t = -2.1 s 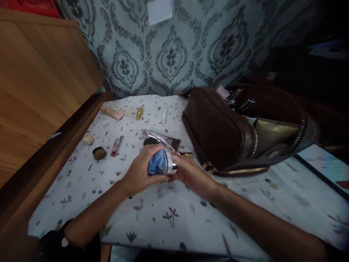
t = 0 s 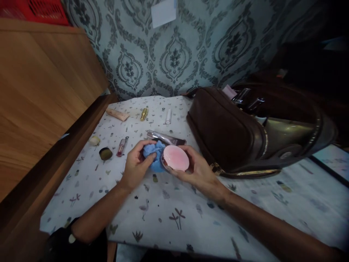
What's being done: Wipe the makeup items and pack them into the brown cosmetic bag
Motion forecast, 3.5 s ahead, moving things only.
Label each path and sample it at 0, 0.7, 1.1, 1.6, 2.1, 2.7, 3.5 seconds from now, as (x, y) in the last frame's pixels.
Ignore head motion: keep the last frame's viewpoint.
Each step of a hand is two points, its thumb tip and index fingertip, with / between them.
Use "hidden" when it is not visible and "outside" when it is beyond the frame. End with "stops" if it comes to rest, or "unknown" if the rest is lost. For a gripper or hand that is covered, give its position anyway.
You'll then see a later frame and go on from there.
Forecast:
blue cloth: (155, 156) (154, 160) (154, 165) (156, 165) (161, 175) (156, 169) (162, 174)
clear jar with pink lid: (176, 159) (172, 166) (172, 167) (171, 173) (176, 161) (172, 168) (180, 160)
left hand: (155, 152)/(155, 143) (160, 157)/(160, 148) (161, 157)/(161, 149) (162, 159)/(162, 150) (165, 172)/(173, 165) (158, 159)/(163, 151) (164, 162)/(166, 155)
right hand: (167, 168)/(173, 151) (168, 181)/(167, 144) (168, 183)/(174, 156) (165, 190)/(168, 161) (168, 176)/(174, 154) (169, 187)/(170, 158) (169, 172)/(176, 144)

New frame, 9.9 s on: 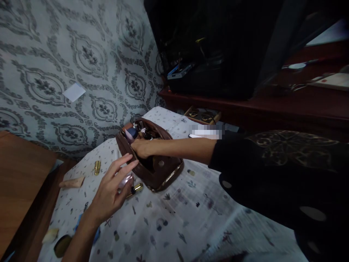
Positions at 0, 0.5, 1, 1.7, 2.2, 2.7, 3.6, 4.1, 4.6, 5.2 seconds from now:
blue cloth: (94, 231) (94, 231) (94, 231) (94, 231) (94, 231) (94, 231) (94, 231) (94, 231) (86, 239) (77, 243)
clear jar with pink lid: hidden hidden hidden (146, 146) (146, 146) (146, 146) (138, 149) (132, 152) hidden hidden
left hand: (130, 178)/(139, 162) (129, 178)/(139, 162) (148, 149)/(144, 151) (149, 161)/(145, 152) (143, 163)/(143, 151) (136, 158)/(143, 153) (143, 158)/(144, 152) (107, 151)/(118, 148) (93, 210)/(95, 201) (93, 211)/(97, 204)

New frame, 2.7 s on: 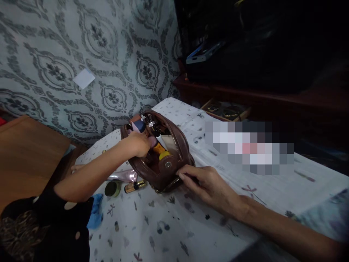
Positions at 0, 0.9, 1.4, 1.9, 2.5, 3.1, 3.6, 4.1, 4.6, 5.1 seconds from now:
blue cloth: (95, 211) (95, 211) (95, 211) (87, 225) (76, 231) (60, 233) stops
clear jar with pink lid: (152, 142) (143, 146) (134, 150) hidden hidden hidden hidden hidden hidden hidden
gold lipstick tube: (104, 157) (104, 157) (104, 157) (104, 157) (104, 157) (104, 157) (106, 156) (105, 176) (99, 182) (90, 190)
left hand: (140, 154)/(149, 148) (149, 155)/(150, 148) (107, 146)/(120, 143) (97, 198)/(100, 189) (97, 198)/(101, 192) (97, 167)/(98, 166) (107, 159)/(103, 157) (98, 182)/(101, 177) (97, 188)/(99, 181) (85, 197)/(87, 190)
right hand: (180, 175)/(182, 185) (179, 176)/(177, 182) (174, 180)/(175, 186) unknown

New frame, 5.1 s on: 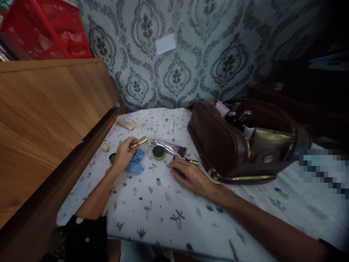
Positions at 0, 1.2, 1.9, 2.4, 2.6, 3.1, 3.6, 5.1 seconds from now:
blue cloth: (136, 162) (136, 162) (136, 162) (139, 165) (160, 174) (157, 186) (154, 183) (154, 191)
gold lipstick tube: (139, 143) (167, 172) (165, 171) (167, 164) (169, 171) (166, 182) (164, 186) (164, 190)
left hand: (138, 146)/(139, 141) (158, 163)/(151, 175) (157, 164)/(158, 165) (140, 155)/(145, 154) (158, 164)/(165, 160) (161, 169)/(163, 173) (152, 162)/(159, 168) (160, 163)/(161, 176)
right hand: (172, 171)/(167, 169) (172, 176)/(169, 172) (169, 176)/(167, 176) (170, 169)/(170, 171) (169, 172)/(169, 175) (166, 183)/(167, 187) (167, 182)/(165, 190) (164, 194)/(162, 194)

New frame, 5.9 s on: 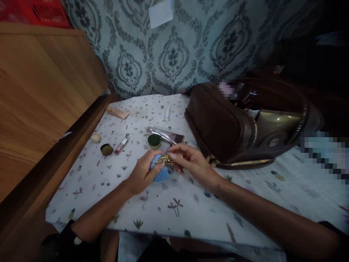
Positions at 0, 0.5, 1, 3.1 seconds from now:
blue cloth: (159, 169) (157, 173) (156, 174) (207, 149)
gold lipstick tube: (165, 159) (162, 162) (166, 164) outside
left hand: (162, 162)/(164, 155) (153, 151)/(156, 163) (156, 151)/(157, 160) (248, 122)/(237, 129)
right hand: (168, 154)/(168, 154) (163, 163)/(170, 162) (165, 168)/(168, 164) outside

